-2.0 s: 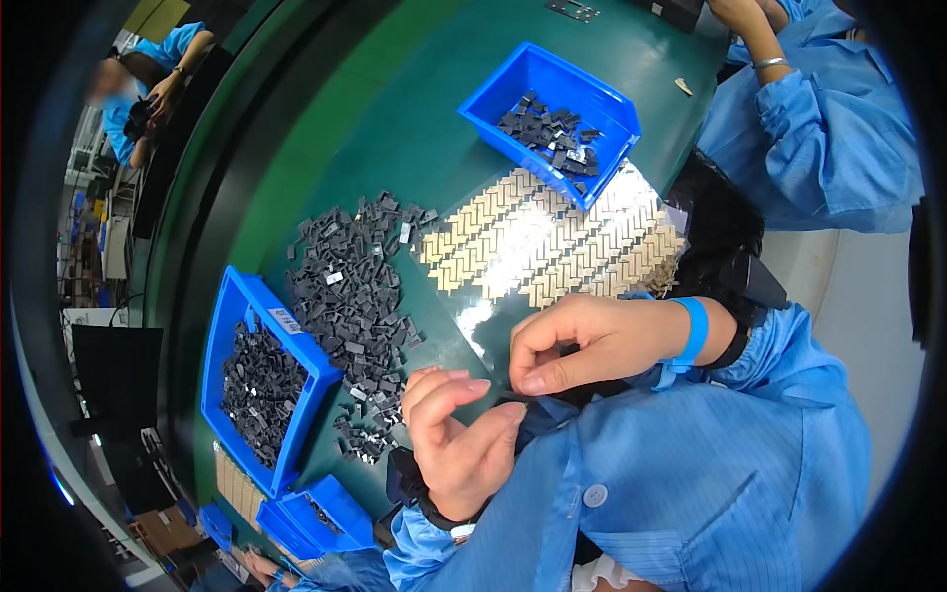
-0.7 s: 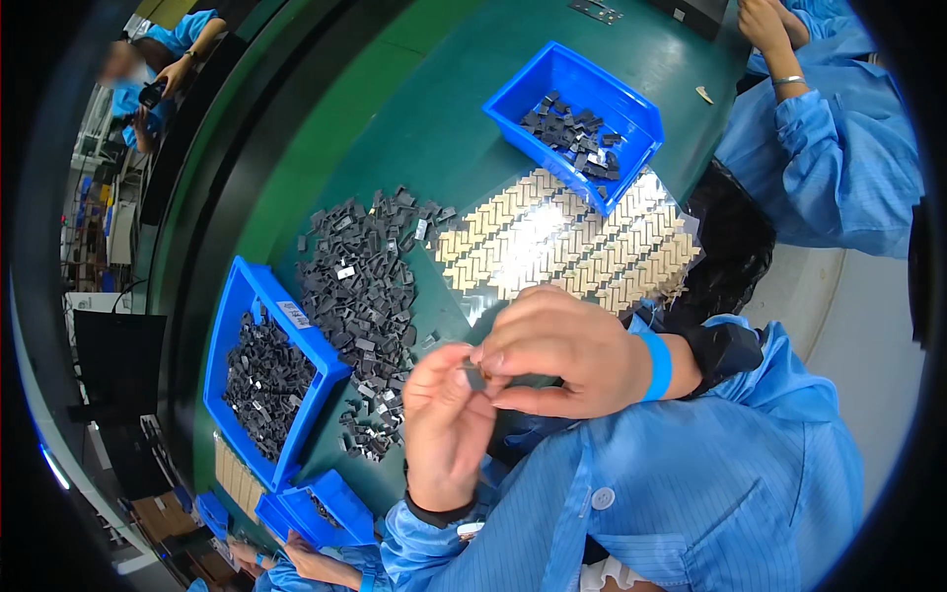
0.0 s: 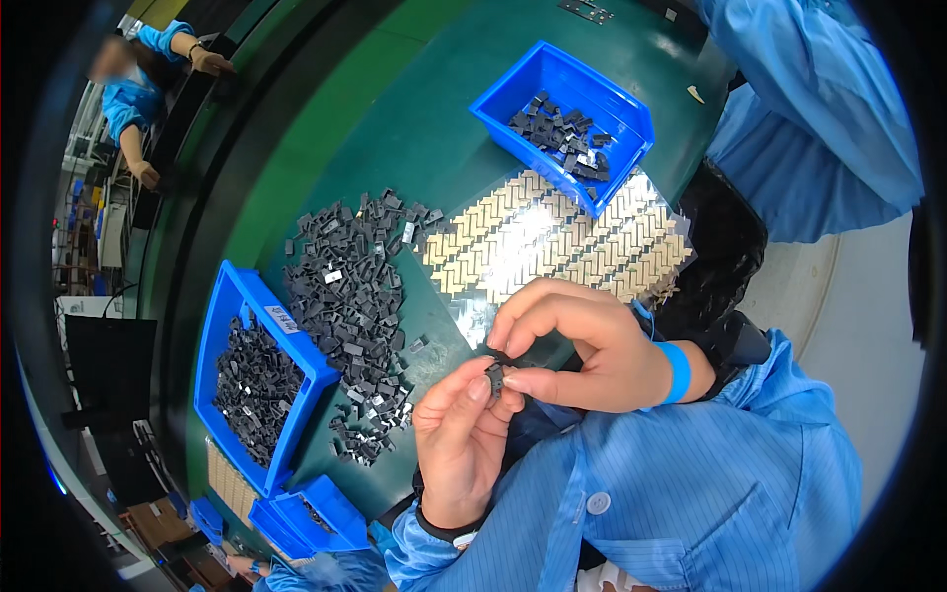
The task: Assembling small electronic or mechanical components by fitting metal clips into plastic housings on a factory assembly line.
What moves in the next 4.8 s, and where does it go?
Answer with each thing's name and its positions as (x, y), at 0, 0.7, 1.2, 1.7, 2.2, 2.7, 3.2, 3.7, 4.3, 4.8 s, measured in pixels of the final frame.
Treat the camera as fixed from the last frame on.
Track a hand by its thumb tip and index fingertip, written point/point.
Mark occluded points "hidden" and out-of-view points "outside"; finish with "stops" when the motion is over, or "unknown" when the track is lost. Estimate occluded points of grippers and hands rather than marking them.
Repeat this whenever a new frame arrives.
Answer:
small black plastic housing: (494, 380) (493, 383) (494, 389) (494, 389) (496, 389) (493, 389) (488, 392) (505, 411) (512, 431) (517, 445)
small black adhesive strip: (500, 358) (498, 363) (500, 367) (502, 367) (503, 367) (503, 371) (497, 381) hidden hidden hidden
left hand: (473, 397)/(480, 353) (500, 404)/(481, 367) (502, 408)/(484, 370) (503, 407)/(486, 371) (506, 407)/(490, 370) (498, 406)/(488, 371) (490, 410)/(481, 377) (508, 430)/(500, 393) (499, 459)/(487, 425) (500, 462)/(504, 440)
right hand: (518, 392)/(512, 359) (513, 382)/(521, 374) (516, 389)/(532, 379) unknown

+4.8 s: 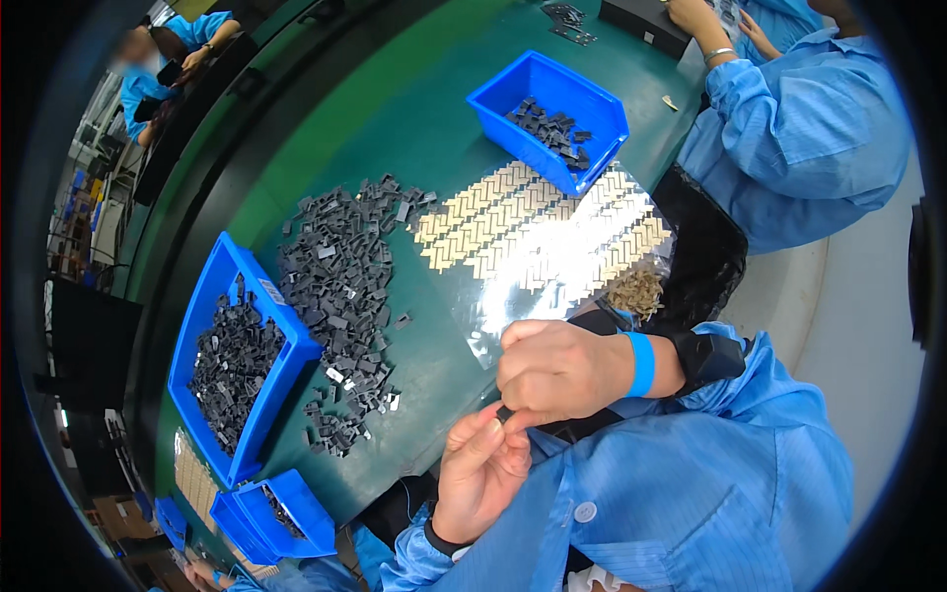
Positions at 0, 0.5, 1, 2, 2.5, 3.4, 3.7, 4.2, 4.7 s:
small black adhesive strip with tan backing: hidden hidden hidden (531, 326) (523, 395) (502, 387) (497, 385) (487, 376) (484, 375)
left hand: (485, 436)/(490, 410) (217, 380)/(195, 374) (521, 315)/(517, 258) (502, 325)/(510, 311) (504, 404)/(525, 396) (504, 399)/(512, 386) (501, 401)/(506, 392) (486, 390)/(494, 378) (486, 390)/(481, 376)
right hand: (513, 436)/(526, 405) (578, 290)/(585, 277) (551, 312)/(540, 282) (561, 329)/(554, 320) (551, 395)/(536, 380) (519, 394)/(518, 376) (525, 349)/(521, 347) (509, 378)/(497, 371) (501, 384)/(486, 383)

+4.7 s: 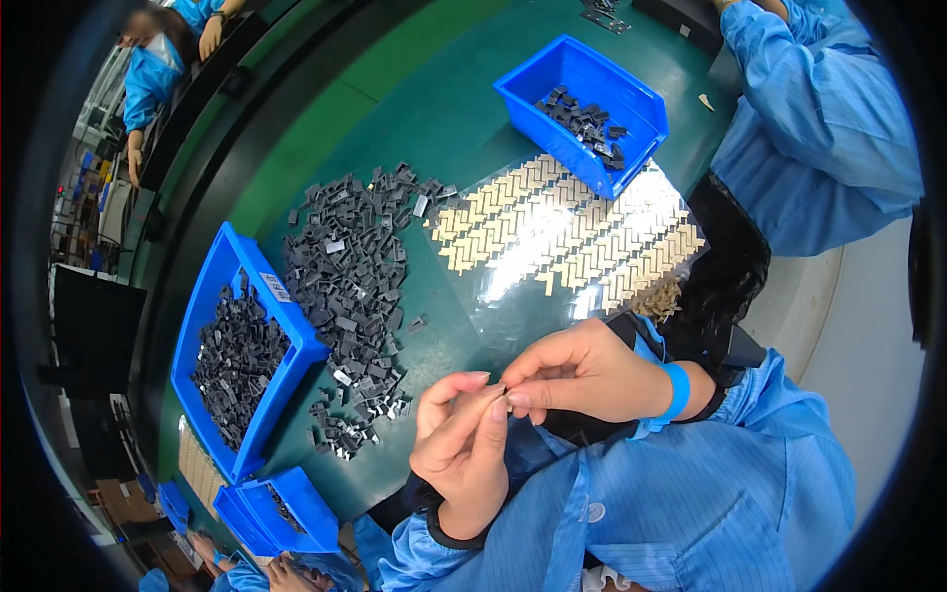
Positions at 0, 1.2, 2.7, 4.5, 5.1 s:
small black adhesive strip with tan backing: (503, 391) (537, 428) hidden (520, 372) (519, 376)
small black plastic housing: hidden hidden (528, 409) (516, 389) (515, 394)
left hand: (504, 408)/(499, 392) (534, 446)/(545, 445) (494, 404)/(516, 388) (514, 410)/(509, 381) (513, 411)/(509, 383)
right hand: (520, 402)/(504, 398) (554, 423)/(550, 424) (540, 427)/(536, 378) (535, 390)/(542, 389) (532, 398)/(540, 395)

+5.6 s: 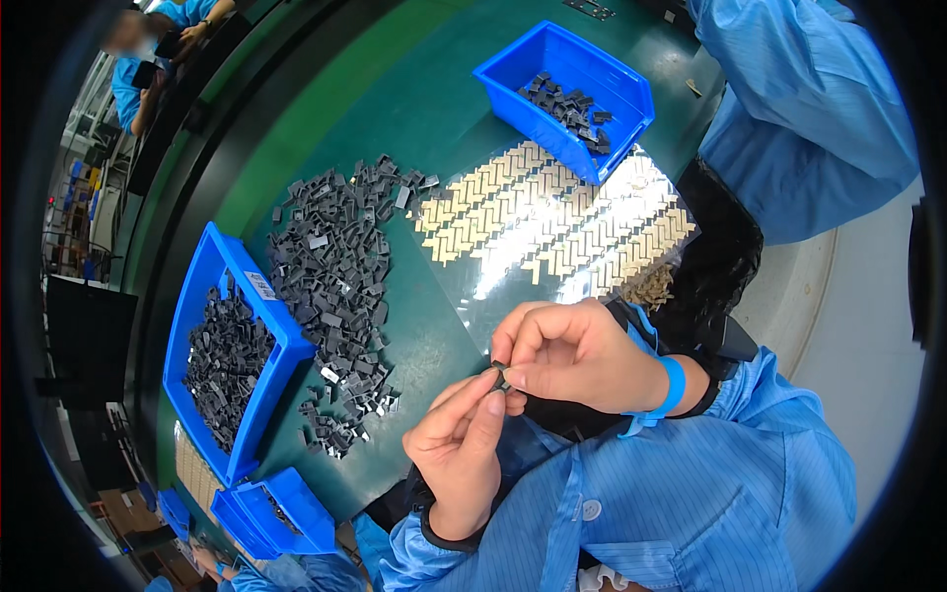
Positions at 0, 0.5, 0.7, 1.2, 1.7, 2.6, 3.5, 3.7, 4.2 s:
small black plastic housing: (499, 383) (500, 387) (498, 389) (496, 391) (499, 387) (494, 397) (495, 396) (493, 397) (490, 402)
left hand: (495, 402)/(490, 373) (497, 407)/(493, 376) (496, 407)/(494, 379) (488, 406)/(485, 386) (489, 408)/(486, 381) (500, 412)/(489, 382) (484, 414)/(487, 396) (484, 417)/(484, 397) (491, 426)/(469, 393)
right hand: (518, 384)/(525, 384) (513, 393)/(526, 388) (511, 399)/(526, 391) (508, 404)/(523, 396) (515, 387)/(524, 385) (511, 400)/(526, 392) (508, 406)/(522, 399) (505, 409)/(516, 395) (509, 416)/(510, 401)

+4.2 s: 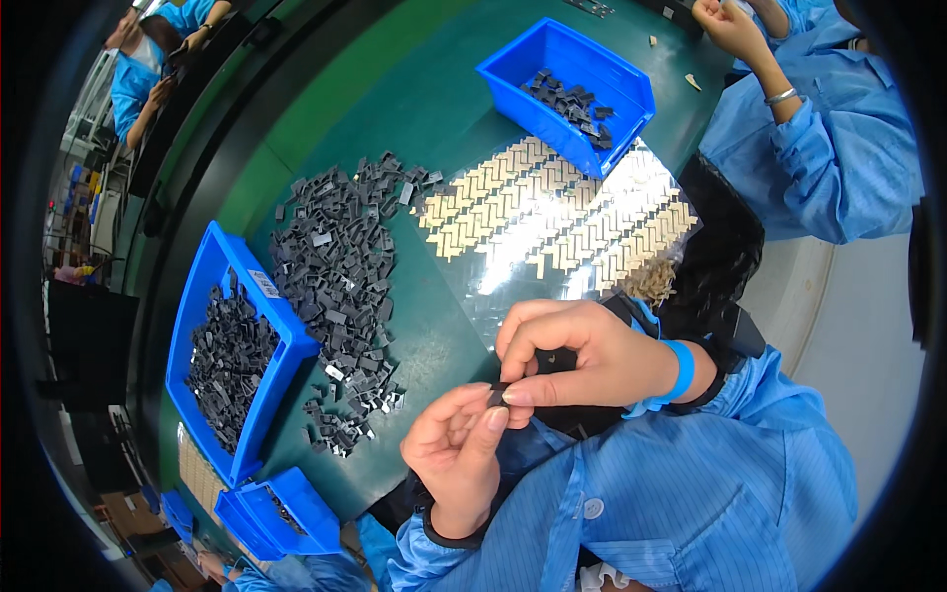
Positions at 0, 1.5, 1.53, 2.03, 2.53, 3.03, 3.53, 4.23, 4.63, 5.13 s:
small black adhesive strip with tan backing: hidden hidden hidden hidden hidden hidden (580, 395) (552, 382) (525, 365) (522, 375)
left hand: (498, 420)/(476, 387) (473, 441)/(481, 418) (421, 450)/(421, 425) (365, 342)/(336, 293) (583, 320)/(584, 269) (584, 322)/(583, 277) (564, 403)/(587, 405) (550, 394)/(552, 384) (523, 381)/(536, 374) (509, 385)/(515, 365)
right hand: (517, 409)/(518, 394) (557, 429)/(575, 371) (569, 417)/(589, 364) (618, 301)/(620, 278) (612, 307)/(612, 285) (625, 272)/(632, 259) (605, 402)/(601, 388) (565, 378)/(570, 368) (556, 372)/(536, 358) (541, 382)/(533, 373)

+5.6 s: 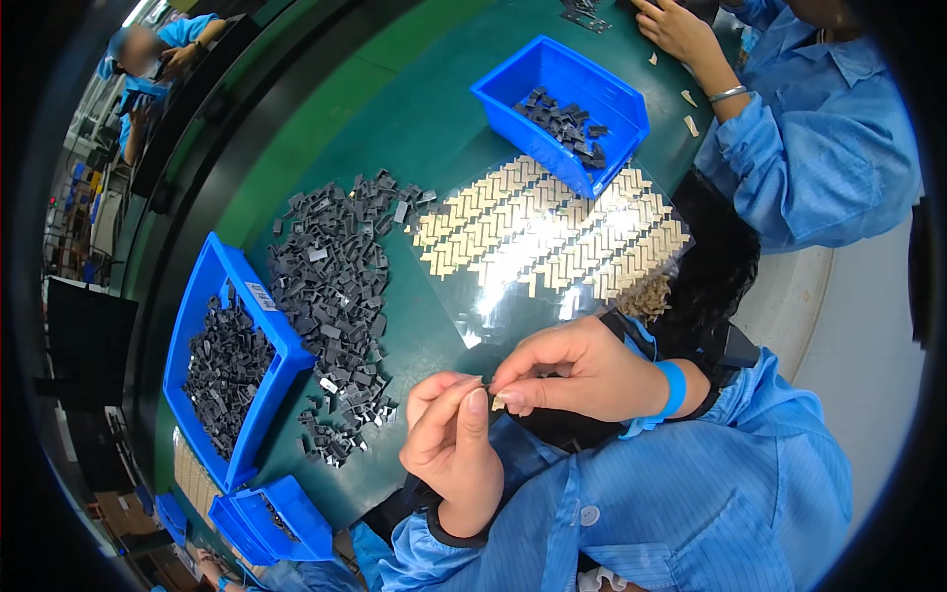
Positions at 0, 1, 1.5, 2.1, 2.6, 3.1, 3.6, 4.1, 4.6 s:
small black adhesive strip with tan backing: (491, 394) (527, 425) (545, 440) (541, 334) (553, 315) (566, 296) (576, 302) (552, 313) (531, 336)
left hand: (476, 400)/(477, 385) (500, 443)/(499, 438) (530, 456)/(542, 461) (495, 394)/(476, 363) (418, 247)/(405, 249) (469, 421)/(463, 383) (503, 441)/(516, 411) (516, 364)/(512, 332) (511, 383)/(503, 348)
right hand: (513, 401)/(497, 395) (716, 285)/(725, 281) (561, 437)/(552, 430) (556, 349)/(558, 339) (566, 300)/(564, 298) (582, 313)/(582, 309) (591, 322)/(590, 315) (574, 330)/(574, 322) (552, 358)/(557, 352)

